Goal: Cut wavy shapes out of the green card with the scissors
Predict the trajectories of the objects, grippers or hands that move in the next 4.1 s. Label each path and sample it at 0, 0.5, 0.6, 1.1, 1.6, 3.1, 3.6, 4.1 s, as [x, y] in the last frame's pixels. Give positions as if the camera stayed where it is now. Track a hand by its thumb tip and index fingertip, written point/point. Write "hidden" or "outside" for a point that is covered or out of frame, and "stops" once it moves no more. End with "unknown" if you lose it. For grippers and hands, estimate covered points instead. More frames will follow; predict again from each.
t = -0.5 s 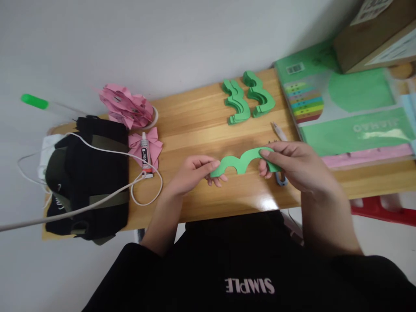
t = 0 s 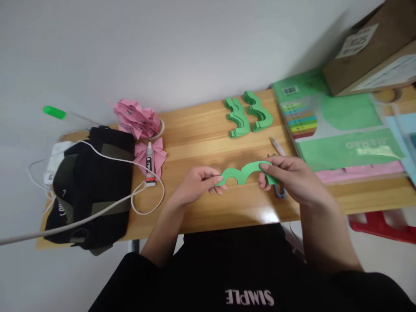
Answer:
single green wavy card cutout: [247, 171] [241, 162] [239, 151] [253, 106] [262, 104] [241, 114] hidden hidden
stack of green wavy cutouts: [237, 118] [237, 118] [237, 118] [237, 118] [237, 118] [237, 118] [236, 116] [227, 124]
left hand: [226, 177]/[225, 185] [220, 158]/[217, 165] [222, 139]/[217, 145] [241, 96]/[238, 94] [243, 98]/[239, 93] unknown
right hand: [258, 164]/[260, 175] [251, 159]/[257, 166] [249, 149]/[256, 156] [264, 108]/[261, 113] [279, 101]/[282, 114] [254, 120]/[251, 120] [234, 120]/[240, 117] unknown

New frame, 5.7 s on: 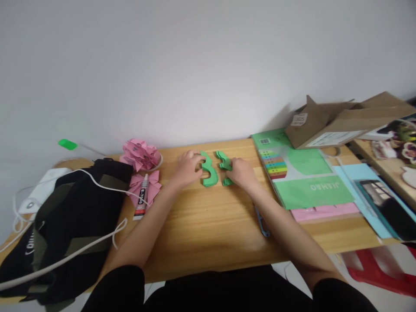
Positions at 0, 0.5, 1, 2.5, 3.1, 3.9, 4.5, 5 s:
left hand: [201, 170]/[206, 161] [211, 184]/[210, 173] [210, 181]/[210, 173] [201, 172]/[207, 164] [199, 175]/[200, 168] [201, 174]/[202, 172] [196, 176]/[201, 171] [196, 175]/[197, 170]
right hand: [231, 172]/[230, 168] [225, 168]/[230, 165] [229, 168]/[231, 165] [211, 172]/[211, 166] [206, 178]/[210, 165] [208, 176]/[209, 167] [206, 173]/[209, 166] [206, 173]/[209, 165]

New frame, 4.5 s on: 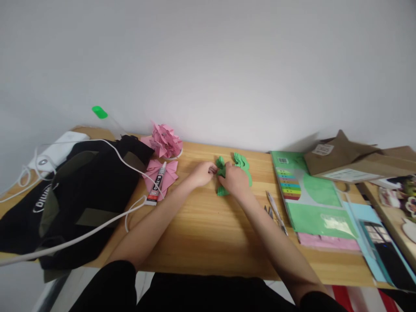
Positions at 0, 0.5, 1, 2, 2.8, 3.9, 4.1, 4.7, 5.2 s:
stack of green wavy cutouts: [221, 176] [222, 176] [222, 176] [225, 188] [223, 197] [229, 196] [231, 199] [229, 206] [229, 206]
left hand: [212, 176]/[219, 173] [214, 175]/[217, 170] [213, 171]/[217, 168] [232, 188]/[230, 183] [217, 175]/[217, 181] [228, 181]/[219, 183] [226, 183]/[220, 187] [223, 196]/[211, 192] [219, 195]/[212, 194]
right hand: [222, 176]/[226, 170] [222, 175]/[226, 168] [222, 176]/[225, 169] [223, 198]/[220, 189] [228, 218]/[227, 196] [243, 193]/[242, 202] [245, 194]/[245, 201] [242, 202]/[244, 210] [241, 202]/[245, 209]

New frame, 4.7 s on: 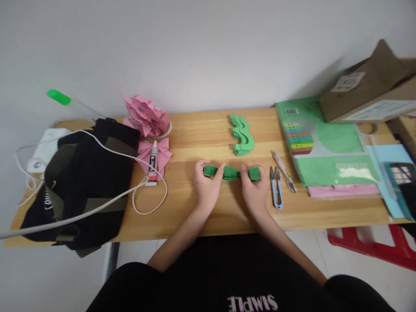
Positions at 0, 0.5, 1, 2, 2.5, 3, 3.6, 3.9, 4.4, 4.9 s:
stack of green wavy cutouts: [230, 173] [230, 173] [232, 172] [244, 157] [248, 138] [271, 117] [287, 136] [290, 141] [291, 146] [291, 145]
left hand: [223, 165]/[209, 163] [219, 164]/[211, 165] [220, 165]/[217, 171] [238, 146]/[237, 143] [257, 120]/[255, 131] [265, 134]/[269, 131] [311, 153]/[297, 150] [300, 157]/[292, 155] [293, 165]/[291, 162] [301, 163]/[292, 162]
right hand: [243, 167]/[247, 175] [243, 167]/[247, 173] [242, 167]/[249, 172] [274, 169]/[265, 155] [259, 141]/[255, 139] [296, 117]/[290, 119] unknown

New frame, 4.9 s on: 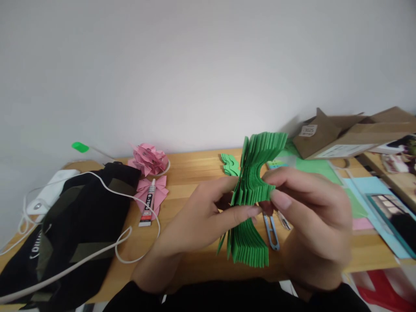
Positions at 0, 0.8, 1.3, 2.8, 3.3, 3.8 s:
left hand: [262, 209]/[260, 206] [257, 202]/[251, 202] [257, 204]/[254, 202] [256, 204]/[246, 206] [253, 203]/[245, 208] [252, 203]/[243, 207]
right hand: [270, 193]/[265, 208] [267, 190]/[272, 201] [264, 192]/[270, 203] [267, 192]/[277, 206] stops

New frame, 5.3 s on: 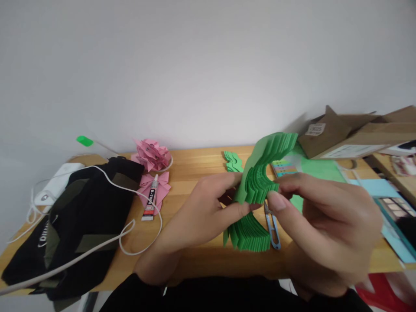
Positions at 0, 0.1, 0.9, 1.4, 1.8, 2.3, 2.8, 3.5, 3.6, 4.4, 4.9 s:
stack of green wavy cutouts: [255, 190] [255, 190] [256, 190] [256, 190] [256, 189] [255, 188] [256, 187] [254, 183] [254, 183] [255, 180] [240, 205]
left hand: [260, 203]/[249, 207] [258, 202]/[249, 207] [258, 202]/[247, 206] [259, 203]/[247, 206] [260, 202]/[247, 207] [259, 201]/[245, 206] [252, 201]/[245, 205] [245, 197]/[246, 200] [247, 198]/[245, 200] [257, 187]/[252, 182] [251, 191]/[242, 186]
right hand: [269, 194]/[285, 209] [268, 193]/[285, 209] [266, 192]/[279, 206] [264, 195]/[280, 209] [263, 193]/[278, 207] [258, 194]/[275, 208] [252, 197]/[275, 209] [251, 197]/[271, 205] [251, 194]/[269, 204] [265, 186]/[273, 207] [255, 208]/[269, 225]

